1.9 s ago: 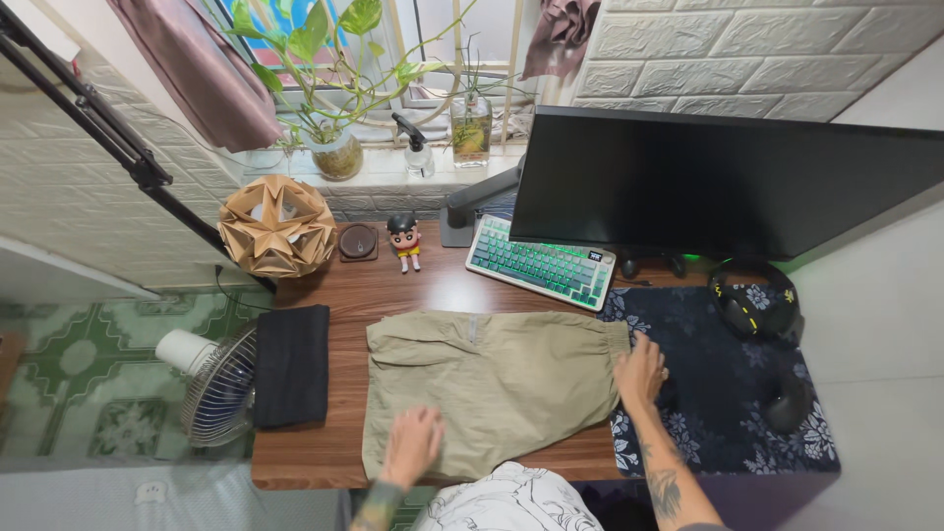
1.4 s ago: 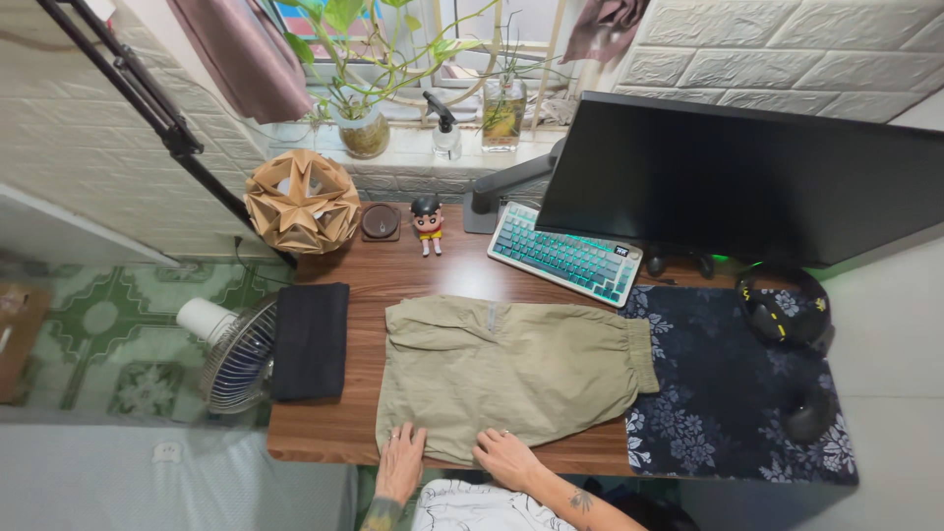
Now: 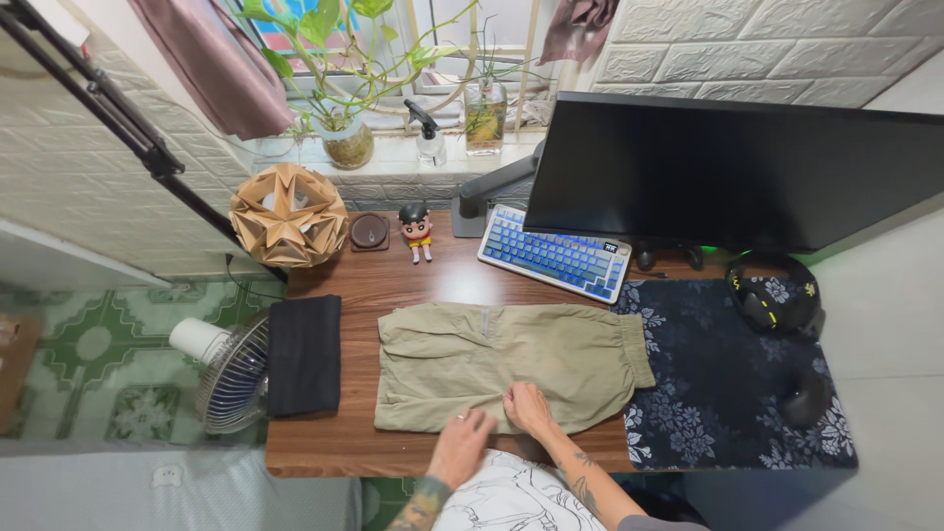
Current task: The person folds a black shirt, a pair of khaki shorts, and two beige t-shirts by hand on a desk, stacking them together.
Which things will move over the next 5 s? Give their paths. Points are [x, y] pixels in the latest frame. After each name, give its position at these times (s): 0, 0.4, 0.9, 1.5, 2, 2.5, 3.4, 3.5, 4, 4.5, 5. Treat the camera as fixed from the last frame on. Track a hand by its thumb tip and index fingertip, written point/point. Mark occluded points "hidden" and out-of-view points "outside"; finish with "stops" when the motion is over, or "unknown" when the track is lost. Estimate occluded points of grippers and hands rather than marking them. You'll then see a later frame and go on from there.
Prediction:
khaki shorts: [509, 364] [501, 368] [502, 367] [463, 367] [464, 368] [511, 373] [495, 374] [492, 373] [486, 378] [476, 404] [482, 423]
left hand: [474, 440]/[488, 419] [501, 438]/[505, 411] [504, 437]/[505, 411] [490, 425]/[493, 399] [489, 416]/[485, 382] [498, 415]/[510, 404] [443, 397]/[444, 401] [439, 396]/[440, 405] [445, 410]/[437, 416] [448, 419]/[439, 423] [446, 425]/[437, 423]
right hand: [507, 398]/[509, 400] [608, 351]/[631, 338] [609, 351]/[627, 346] [508, 365]/[509, 367] [536, 364]/[544, 369] [520, 370]/[533, 376] [522, 319]/[521, 316] [513, 312]/[513, 313] [519, 323]/[529, 323] [524, 377]/[533, 383] [519, 415]/[518, 421]

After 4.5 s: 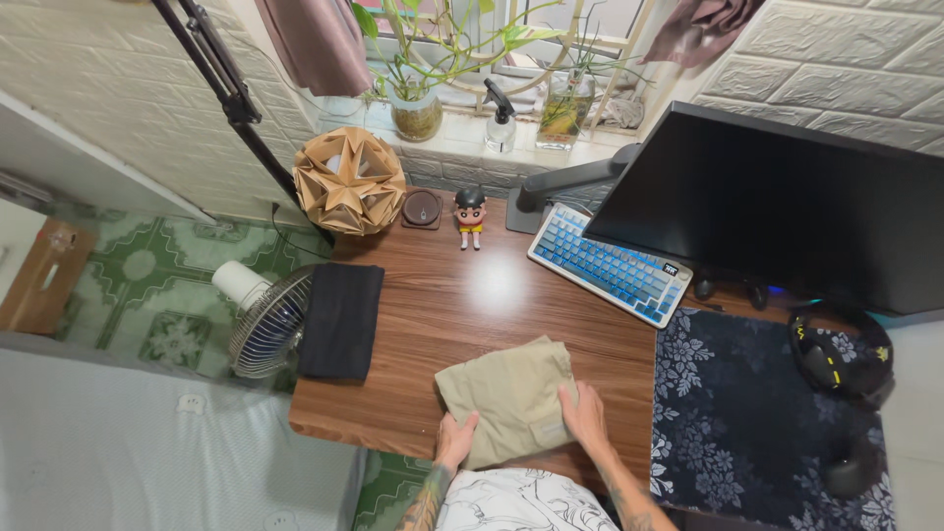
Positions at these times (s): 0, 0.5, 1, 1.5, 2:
khaki shorts: [506, 401] [511, 422] [576, 419] [754, 432] [762, 439]
left hand: [476, 410]/[465, 411] [473, 416]/[463, 411] [539, 397]/[533, 379] [571, 436]/[574, 425] [529, 452]/[530, 448]
right hand: [561, 385]/[567, 392] [552, 423]/[548, 429] [610, 437]/[603, 430] [760, 476]/[755, 478] [766, 487]/[764, 501]

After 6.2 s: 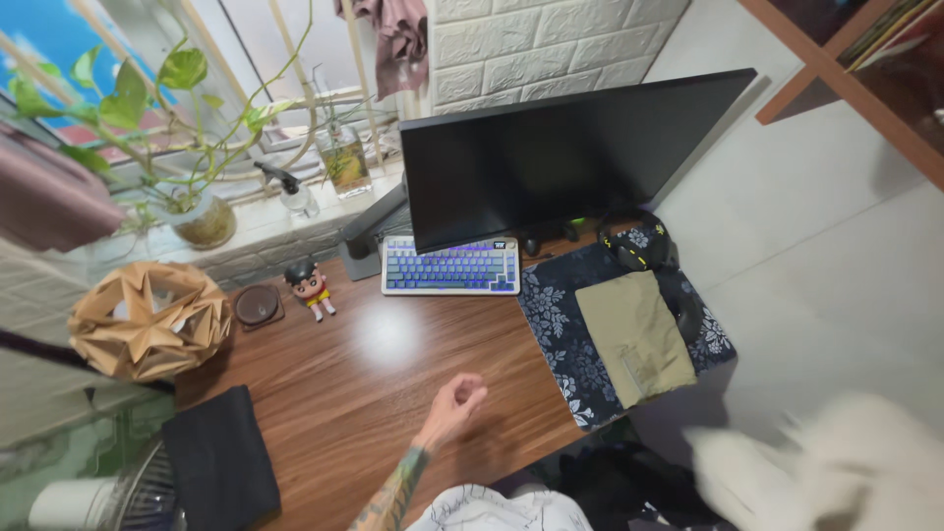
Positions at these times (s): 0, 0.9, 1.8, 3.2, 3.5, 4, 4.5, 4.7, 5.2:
beige t-shirt: hidden [454, 390] [352, 398] [427, 409] [389, 404] [332, 388] [402, 417] [388, 423] [429, 415]
left hand: [485, 391]/[483, 382] [433, 386]/[431, 377] [355, 397]/[354, 389] [400, 396]/[396, 389] [343, 387]/[355, 367] [151, 417]/[105, 440] [352, 421]/[378, 382] [333, 410]/[366, 382] [328, 503]/[304, 476]

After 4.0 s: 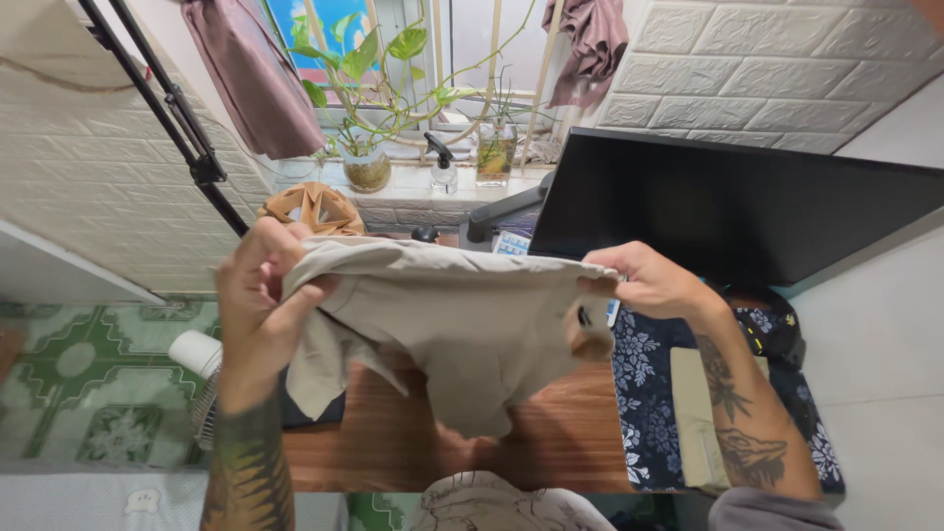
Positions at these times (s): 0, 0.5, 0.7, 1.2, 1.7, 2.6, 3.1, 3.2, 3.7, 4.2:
beige t-shirt: [450, 317] [490, 371] [477, 371] [516, 377] [544, 476] [489, 412] [490, 413] [490, 415] [503, 406] [512, 347]
left hand: [335, 274]/[302, 278] [447, 357]/[481, 333] [437, 340]/[473, 328] [420, 404]/[408, 376] [309, 495]/[295, 519] [382, 398]/[375, 403] [390, 420]/[379, 421] [392, 414]/[392, 417] [331, 379]/[334, 385] [308, 332]/[310, 339]
right hand: [583, 288]/[570, 295] [494, 334]/[479, 334] [510, 365]/[492, 348] [662, 333]/[659, 337] [901, 522]/[907, 515] [592, 387]/[592, 389] [597, 408]/[599, 410] [601, 405]/[601, 407] [689, 367]/[692, 363] [729, 324]/[736, 326]

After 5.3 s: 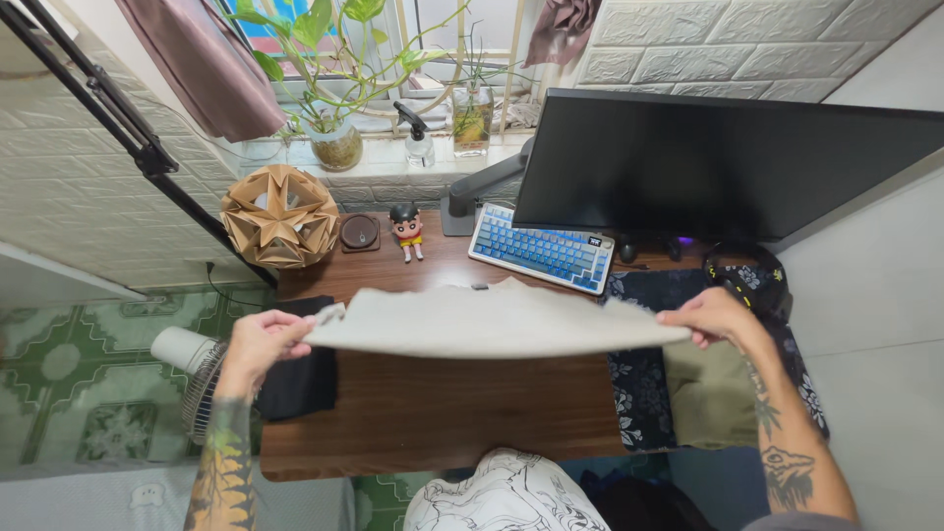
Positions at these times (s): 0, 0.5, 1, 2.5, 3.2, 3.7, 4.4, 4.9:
beige t-shirt: [487, 324] [493, 392] [484, 320] [486, 379] [499, 338] [498, 346] [485, 396] [483, 398]
left hand: [312, 322]/[308, 323] [328, 368]/[327, 365] [285, 328]/[288, 313] [369, 441]/[364, 454] [283, 318]/[276, 337] [315, 388]/[305, 405] [336, 446]/[330, 474] [318, 490]/[300, 494]
right hand: [658, 320]/[673, 324] [666, 332]/[671, 344] [677, 293]/[675, 295] [616, 413]/[635, 428] [712, 289]/[711, 272] [683, 360]/[699, 366] [638, 406]/[652, 415] [658, 427]/[666, 422]

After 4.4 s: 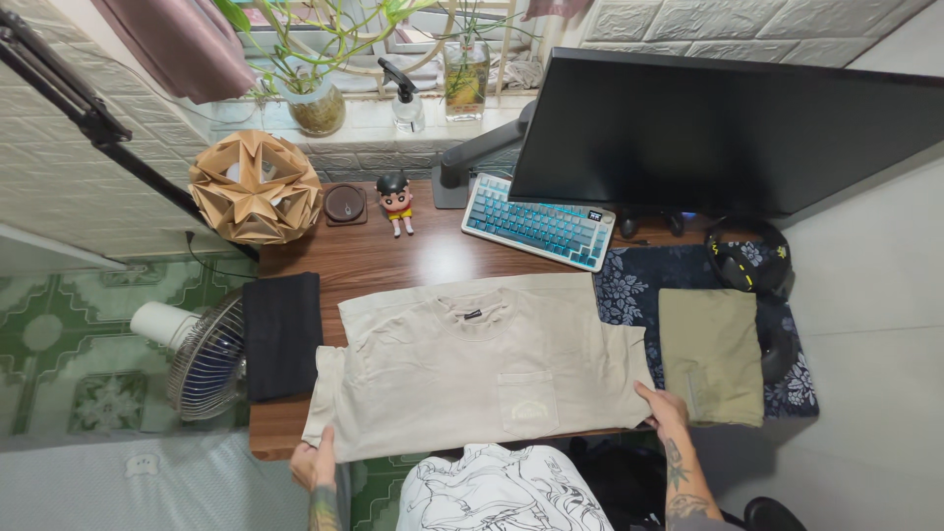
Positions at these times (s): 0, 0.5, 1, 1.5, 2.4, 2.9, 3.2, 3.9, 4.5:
left hand: [329, 422]/[324, 449] [312, 466]/[294, 470] [385, 341]/[381, 324] [376, 325]/[375, 323] [485, 422]/[488, 425] [526, 441]/[524, 429] [537, 449]/[533, 431] [548, 435]/[553, 429] [534, 397]/[539, 391]
right hand: [634, 383]/[647, 390] [653, 404]/[661, 399] [563, 315]/[563, 303] [563, 303]/[565, 303] [599, 316]/[609, 314] [631, 347]/[638, 348] [632, 332]/[642, 338] [632, 363]/[644, 365] [572, 374]/[567, 368]

